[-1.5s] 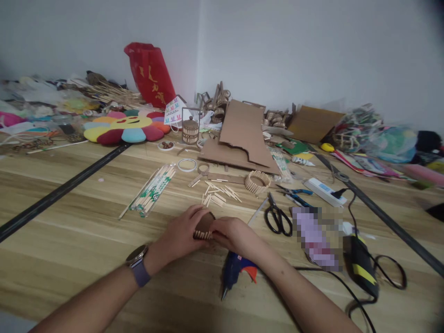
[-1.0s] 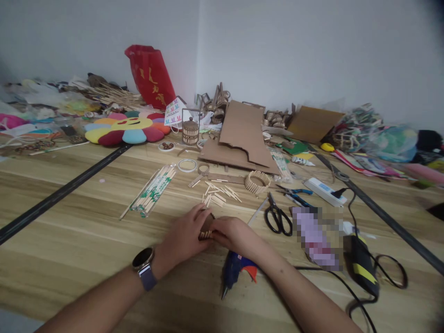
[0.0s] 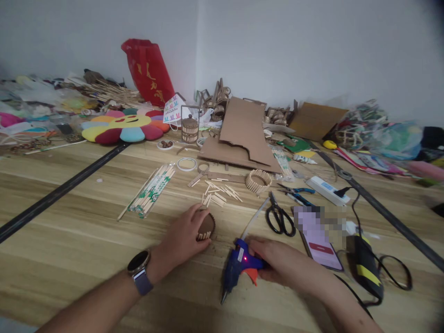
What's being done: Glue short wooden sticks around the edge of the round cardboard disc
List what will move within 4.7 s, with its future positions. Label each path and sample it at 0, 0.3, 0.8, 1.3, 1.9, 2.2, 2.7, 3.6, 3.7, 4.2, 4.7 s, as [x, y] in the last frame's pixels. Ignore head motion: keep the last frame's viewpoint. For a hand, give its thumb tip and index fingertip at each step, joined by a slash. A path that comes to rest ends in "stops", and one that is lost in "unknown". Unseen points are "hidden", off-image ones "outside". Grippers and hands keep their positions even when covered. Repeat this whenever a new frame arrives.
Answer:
blue hot glue gun: [238, 260] [239, 255] [243, 241] [254, 228] [243, 229] [238, 236] [235, 238] [235, 238] [235, 238] [239, 235] [240, 250]
right hand: [259, 273]/[253, 268] [260, 259]/[253, 255] [263, 250]/[248, 233] [258, 253]/[255, 241] [235, 241]/[233, 238] [232, 242]/[229, 247] [229, 244]/[223, 241] [229, 245]/[223, 245] [229, 244]/[223, 244] [231, 240]/[223, 236] [244, 248]/[253, 265]

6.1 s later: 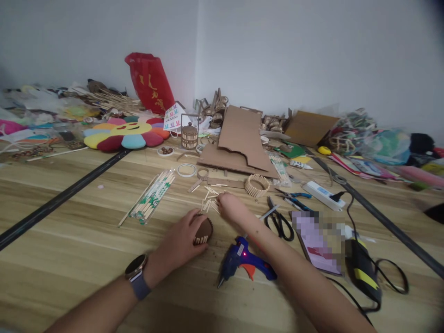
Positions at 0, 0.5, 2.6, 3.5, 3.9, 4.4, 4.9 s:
blue hot glue gun: [237, 255] [237, 255] [237, 255] [239, 255] [240, 258] [257, 233] [244, 245]
short wooden stick: hidden [218, 198] [209, 238] hidden hidden hidden hidden
right hand: [216, 208]/[219, 204] [222, 203]/[219, 204] [209, 239]/[207, 241] [264, 276]/[262, 266] [266, 265]/[263, 260] [256, 245]/[256, 239] [236, 256]/[229, 250]

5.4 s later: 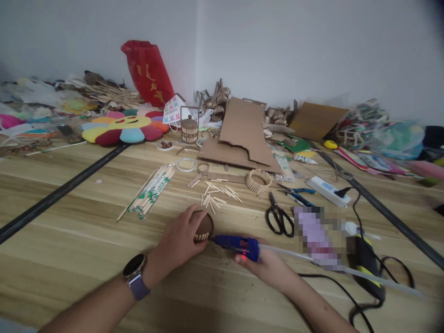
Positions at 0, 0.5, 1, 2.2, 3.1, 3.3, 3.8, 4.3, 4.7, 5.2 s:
blue hot glue gun: [238, 245] [237, 245] [237, 245] [242, 258] [233, 266] stops
short wooden stick: hidden hidden hidden hidden [217, 193] [223, 198] [213, 234] [210, 235] [211, 236] hidden
right hand: [232, 255]/[232, 254] [230, 254]/[232, 256] [229, 255]/[231, 256] [246, 253]/[261, 269] [224, 200]/[218, 198] [228, 203]/[219, 199] [218, 237]/[214, 237] [213, 237]/[210, 239] stops

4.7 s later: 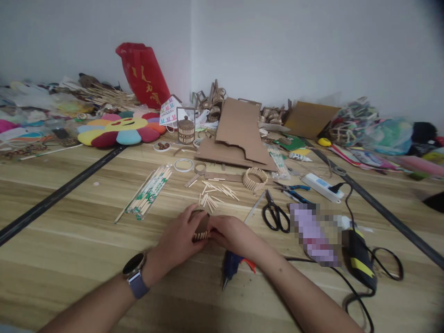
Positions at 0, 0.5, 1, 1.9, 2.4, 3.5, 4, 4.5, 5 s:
blue hot glue gun: [231, 263] [231, 263] [231, 263] [238, 252] [243, 251] [243, 236] [239, 238] stops
right hand: [210, 234]/[207, 236] [212, 233]/[209, 235] [210, 234]/[209, 236] [260, 261]/[254, 258] [260, 264]/[249, 249] [236, 246]/[229, 241] [231, 249]/[228, 246] [231, 249]/[232, 249] [230, 249]/[232, 249]

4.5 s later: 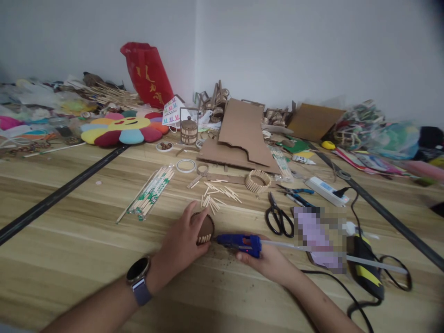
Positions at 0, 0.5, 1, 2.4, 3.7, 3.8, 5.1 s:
blue hot glue gun: [241, 243] [240, 243] [239, 244] [247, 255] [235, 262] stops
short wooden stick: hidden hidden hidden hidden [222, 196] [227, 202] [213, 237]
right hand: [233, 253]/[234, 253] [233, 253]/[234, 253] [232, 254]/[234, 252] [251, 251]/[264, 263] [227, 207]/[222, 202] [232, 205]/[227, 206] [215, 238]/[213, 242]

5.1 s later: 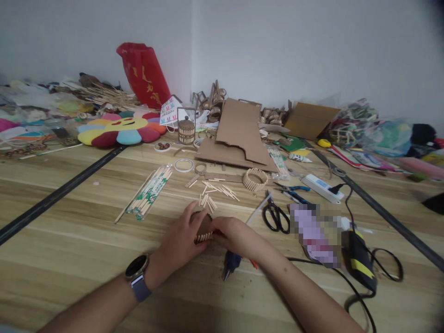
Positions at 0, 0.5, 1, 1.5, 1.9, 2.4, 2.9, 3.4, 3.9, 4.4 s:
blue hot glue gun: [232, 258] [232, 258] [232, 258] [232, 258] [232, 258] [232, 258] [232, 258] [240, 246] [241, 248] [258, 246]
right hand: [213, 236]/[211, 239] [213, 235]/[210, 239] [211, 235]/[210, 237] [209, 235]/[210, 236] [210, 235]/[211, 236] [210, 235]/[210, 236] [217, 230]/[210, 224] [260, 260]/[253, 247] [260, 257]/[251, 251] [263, 257]/[263, 256]

